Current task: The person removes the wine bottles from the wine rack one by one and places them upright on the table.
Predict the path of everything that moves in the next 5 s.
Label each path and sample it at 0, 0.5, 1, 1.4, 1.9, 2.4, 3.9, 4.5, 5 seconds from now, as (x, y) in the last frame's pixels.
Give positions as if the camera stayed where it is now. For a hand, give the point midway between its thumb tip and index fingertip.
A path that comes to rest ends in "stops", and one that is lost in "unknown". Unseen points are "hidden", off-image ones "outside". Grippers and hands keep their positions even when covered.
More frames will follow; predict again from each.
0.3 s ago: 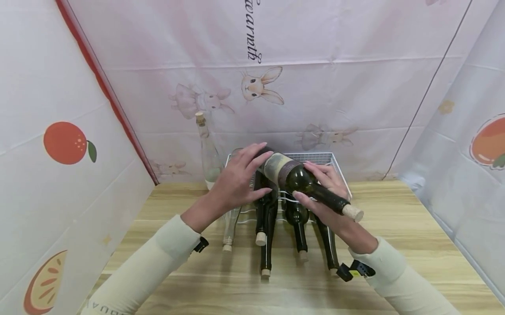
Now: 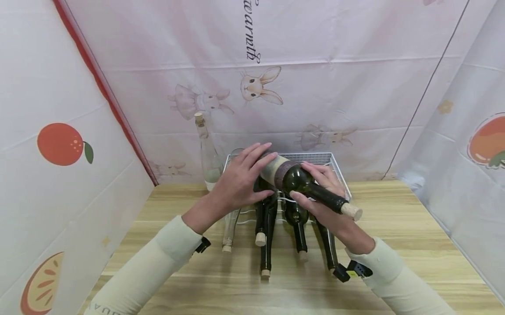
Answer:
dark green wine bottle: (295, 179) (289, 181) (286, 183) (286, 183) (285, 183) (282, 183) (237, 164) (209, 159) (195, 160)
left hand: (271, 175) (276, 179) (279, 181) (280, 183) (279, 183) (276, 182) (233, 170) (208, 163) (194, 163)
right hand: (294, 178) (289, 180) (286, 182) (287, 183) (286, 183) (283, 182) (279, 190) (267, 199) (261, 203)

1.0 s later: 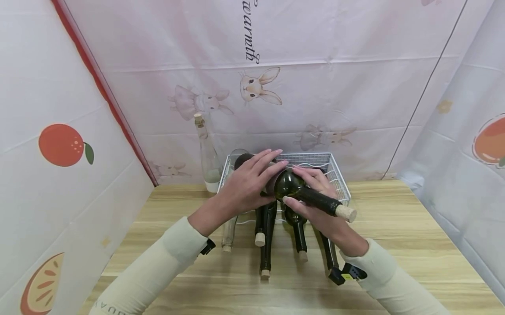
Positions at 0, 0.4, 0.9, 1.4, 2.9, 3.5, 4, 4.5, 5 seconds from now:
dark green wine bottle: (286, 183) (285, 183) (284, 183) (281, 183) (236, 164) (208, 159) (195, 161) (188, 166) (179, 169)
left hand: (278, 181) (279, 183) (278, 183) (275, 182) (233, 170) (208, 164) (193, 163) (187, 166) (178, 169)
right hand: (285, 182) (286, 183) (285, 183) (282, 182) (278, 190) (266, 200) (261, 203) stops

